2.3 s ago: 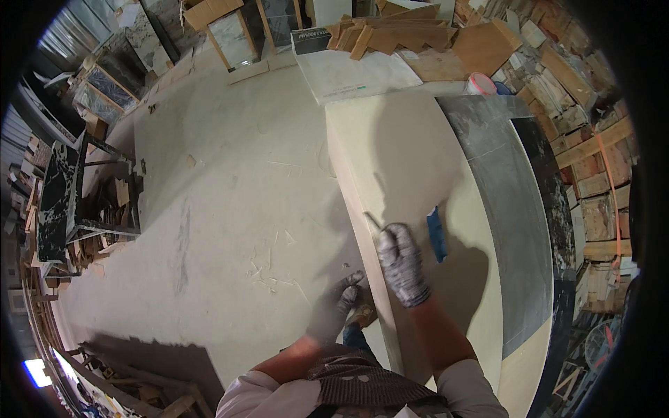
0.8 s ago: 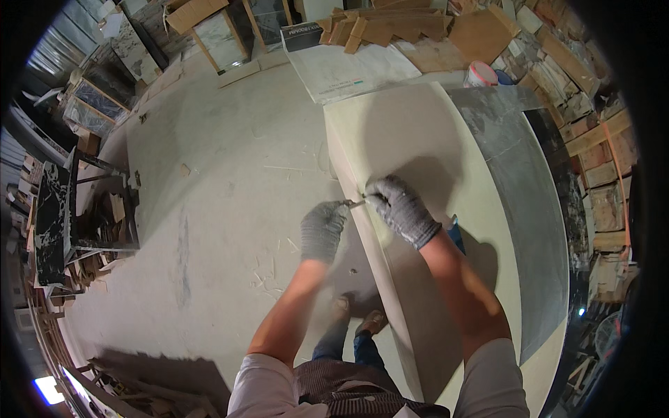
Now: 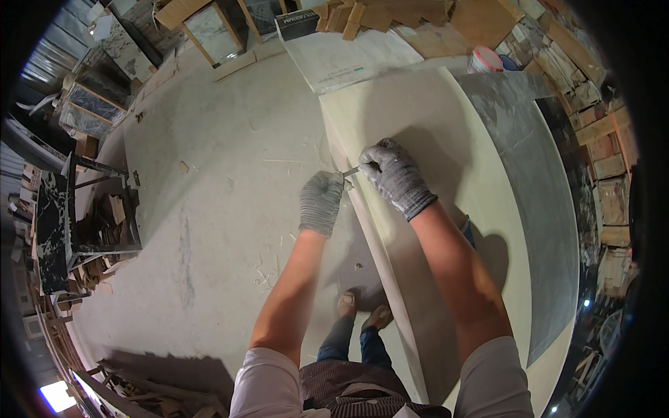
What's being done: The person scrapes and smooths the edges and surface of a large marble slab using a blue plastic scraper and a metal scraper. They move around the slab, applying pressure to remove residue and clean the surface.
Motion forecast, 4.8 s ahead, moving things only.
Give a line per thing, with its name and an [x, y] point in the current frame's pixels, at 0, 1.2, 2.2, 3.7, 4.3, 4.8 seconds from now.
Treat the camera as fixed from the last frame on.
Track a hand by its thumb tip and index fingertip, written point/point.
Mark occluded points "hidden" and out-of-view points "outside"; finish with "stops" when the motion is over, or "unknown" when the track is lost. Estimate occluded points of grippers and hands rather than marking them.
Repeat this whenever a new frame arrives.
thin metal scraper blade: [351, 171] [354, 177] [367, 202] [395, 282] [396, 320] [384, 268]
left hand: [339, 173]/[341, 186] [344, 176]/[344, 187] [357, 204]/[356, 215] [386, 286]/[382, 289] [395, 329]/[389, 309] [370, 278]/[368, 268]
right hand: [366, 164]/[370, 164] [366, 172]/[369, 169] [381, 200]/[383, 196] [411, 281]/[411, 279] [402, 323]/[404, 317] [403, 263]/[405, 261]

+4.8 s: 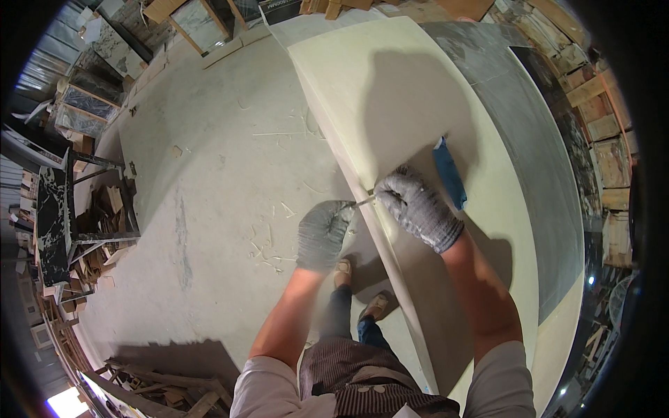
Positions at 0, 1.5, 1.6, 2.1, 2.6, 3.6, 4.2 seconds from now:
thin metal scraper blade: [365, 201] [370, 200] [373, 203] [382, 254] [352, 189] [357, 178] [365, 197]
left hand: [352, 211]/[350, 205] [364, 214]/[360, 221] [369, 216]/[364, 224] [376, 265]/[376, 258] [336, 204]/[335, 207] [340, 184]/[338, 191] [352, 207]/[347, 209]
right hand: [384, 193]/[386, 190] [378, 186]/[382, 181] [381, 189]/[385, 184] [390, 263]/[387, 244] [376, 259]/[368, 220] [370, 172]/[372, 166] [381, 193]/[382, 185]

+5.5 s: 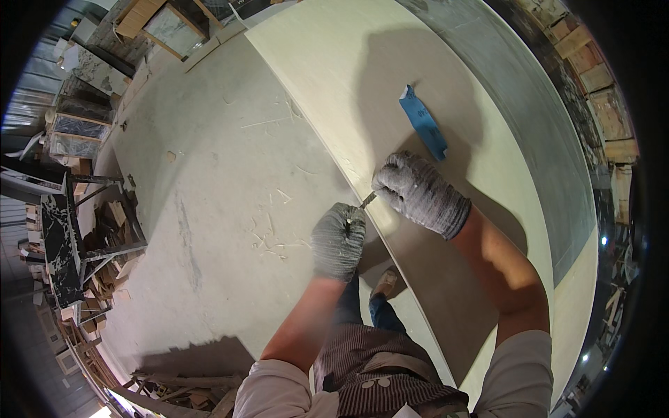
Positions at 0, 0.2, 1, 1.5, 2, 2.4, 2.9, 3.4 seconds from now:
thin metal scraper blade: [368, 200] [372, 205] [392, 233] [419, 298] [379, 300] [368, 197] [327, 116] [320, 83]
left hand: [357, 213]/[353, 217] [363, 218]/[358, 222] [384, 247]/[378, 248] [397, 307]/[393, 307] [395, 304]/[391, 285] [343, 252]/[343, 241] [323, 137]/[314, 126] [318, 90]/[321, 89]
right hand: [381, 190]/[385, 185] [386, 195]/[389, 191] [406, 226]/[408, 219] [431, 310]/[430, 299] [390, 300]/[384, 293] [387, 194]/[380, 186] [332, 109]/[339, 107] [316, 76]/[323, 74]

